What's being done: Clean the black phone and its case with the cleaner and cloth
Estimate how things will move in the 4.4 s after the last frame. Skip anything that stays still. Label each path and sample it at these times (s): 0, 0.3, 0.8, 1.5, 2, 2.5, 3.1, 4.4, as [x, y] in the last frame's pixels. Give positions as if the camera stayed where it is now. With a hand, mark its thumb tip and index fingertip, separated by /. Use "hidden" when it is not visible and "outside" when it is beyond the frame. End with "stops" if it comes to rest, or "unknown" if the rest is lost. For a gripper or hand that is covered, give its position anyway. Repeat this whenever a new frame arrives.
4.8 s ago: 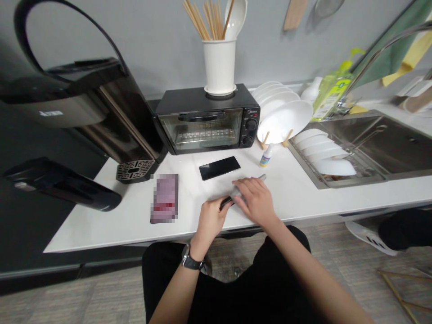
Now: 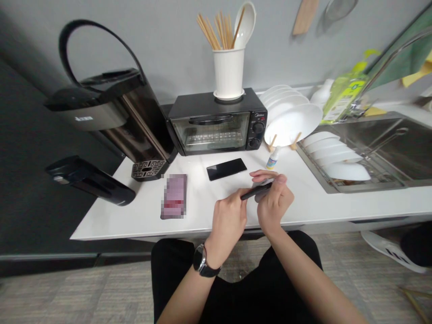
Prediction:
black phone in a dark case: [257, 190] [253, 189] [247, 187] [241, 186] [241, 186] [237, 189] hidden [239, 186]
gray cleaning cloth: [263, 189] [235, 192] [269, 174] [247, 182] [246, 181] [242, 187] stops
left hand: [243, 198]/[252, 191] [231, 202]/[238, 207] [233, 196]/[237, 196] [233, 195]/[236, 200] [232, 196]/[237, 200] [232, 196]/[236, 202] stops
right hand: [285, 176]/[255, 182] [235, 193]/[230, 187] [235, 187]/[229, 190] [229, 181]/[238, 175] [229, 183]/[236, 177] [229, 184]/[232, 175] [227, 186]/[235, 177] [228, 186]/[236, 179]

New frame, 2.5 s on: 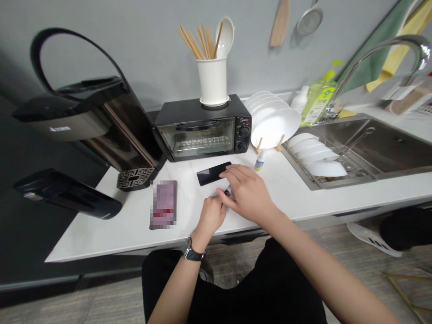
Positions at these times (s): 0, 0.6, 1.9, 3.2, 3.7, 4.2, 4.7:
gray cleaning cloth: [230, 191] [230, 187] [230, 188] [249, 173] [247, 173] [254, 179] [260, 183]
right hand: [217, 188]/[221, 180] [216, 190]/[223, 181] [217, 191]/[225, 183] [215, 195]/[214, 194] [215, 196]/[213, 193] [214, 197]/[217, 197] [215, 189]/[219, 190]

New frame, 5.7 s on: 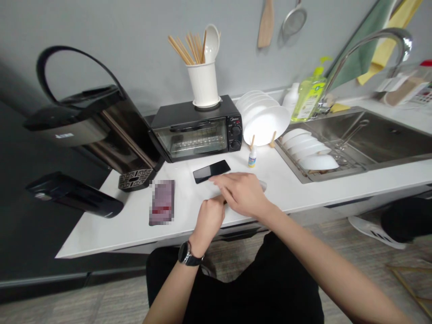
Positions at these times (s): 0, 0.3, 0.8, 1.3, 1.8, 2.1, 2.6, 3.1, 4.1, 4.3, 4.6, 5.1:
black phone in a dark case: hidden hidden hidden [227, 186] [222, 193] [227, 188] [226, 190] [225, 194] [223, 201] [226, 200] [221, 202] [227, 197]
gray cleaning cloth: [260, 185] [248, 187] [217, 191] [226, 181] [214, 185] [229, 178] hidden hidden [243, 197] [246, 184] [233, 189] [214, 200]
left hand: [218, 204]/[223, 207] [216, 202]/[220, 205] [218, 200]/[221, 205] [219, 198]/[222, 203] [221, 199]/[222, 201] [221, 198]/[222, 201] [219, 198]/[222, 202] [217, 198]/[220, 202] [215, 208]/[220, 194] [229, 209]/[223, 192] [213, 212]/[205, 189] [210, 212]/[200, 185]
right hand: [221, 187]/[211, 183] [217, 197]/[211, 192] [211, 190]/[211, 188] [208, 190]/[216, 183] [209, 190]/[218, 188] [212, 184]/[219, 180] [212, 184]/[220, 183] [207, 189]/[210, 187] [260, 175]/[251, 195] [250, 172]/[243, 181] [235, 202]/[229, 188] [206, 233]/[201, 211]

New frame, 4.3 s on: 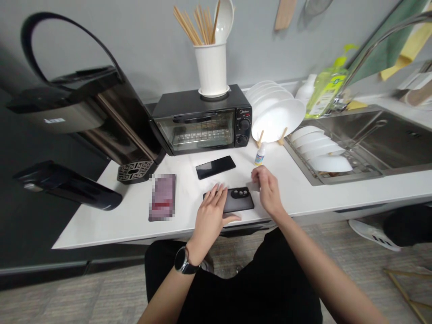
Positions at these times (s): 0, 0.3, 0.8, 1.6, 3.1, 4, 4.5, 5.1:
gray cleaning cloth: [254, 184] [239, 188] [218, 199] [217, 198] [220, 196] [219, 196] [247, 195] [243, 194]
left hand: [233, 209]/[227, 191] [216, 211]/[209, 186] [213, 211]/[204, 182] [208, 208]/[203, 182] [213, 212]/[207, 182] [207, 212]/[205, 182] [216, 215]/[206, 181] [217, 216]/[205, 181]
right hand: [261, 172]/[251, 180] [240, 203]/[234, 186] [208, 233]/[204, 210] [203, 230]/[200, 209] [197, 222]/[210, 194] [202, 217]/[207, 195] [237, 211]/[238, 191] [241, 209]/[239, 189]

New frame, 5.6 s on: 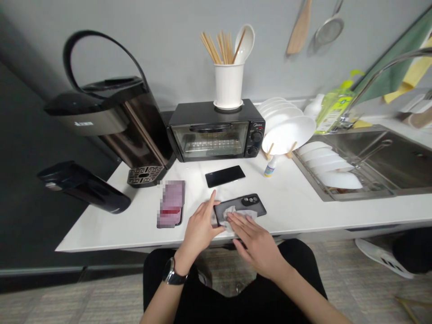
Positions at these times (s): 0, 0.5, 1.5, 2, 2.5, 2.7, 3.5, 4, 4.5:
black phone in a dark case: [240, 209] [242, 208] [245, 208] [248, 200] [243, 189] stops
gray cleaning cloth: [238, 217] [232, 216] [272, 212] [245, 207] [246, 202] [246, 203] [270, 213] [273, 204] [255, 204]
gray-backed phone with a black screen: [225, 176] [225, 176] [225, 176] [225, 176] [228, 176] [226, 173] [246, 211] [247, 214] [242, 217]
left hand: [221, 225]/[216, 191] [218, 222]/[216, 191] [227, 223]/[228, 210] [227, 190]/[225, 185] [222, 186]/[221, 176] [216, 182]/[218, 177] [238, 229]/[233, 204] [238, 234]/[238, 207] [238, 234]/[230, 197]
right hand: [238, 239]/[227, 218] [220, 236]/[216, 214] [277, 213]/[267, 205] [250, 212]/[245, 203] [247, 204]/[244, 197] [246, 204]/[243, 196] [261, 202]/[260, 205] [271, 205]/[267, 192] [249, 217]/[243, 200]

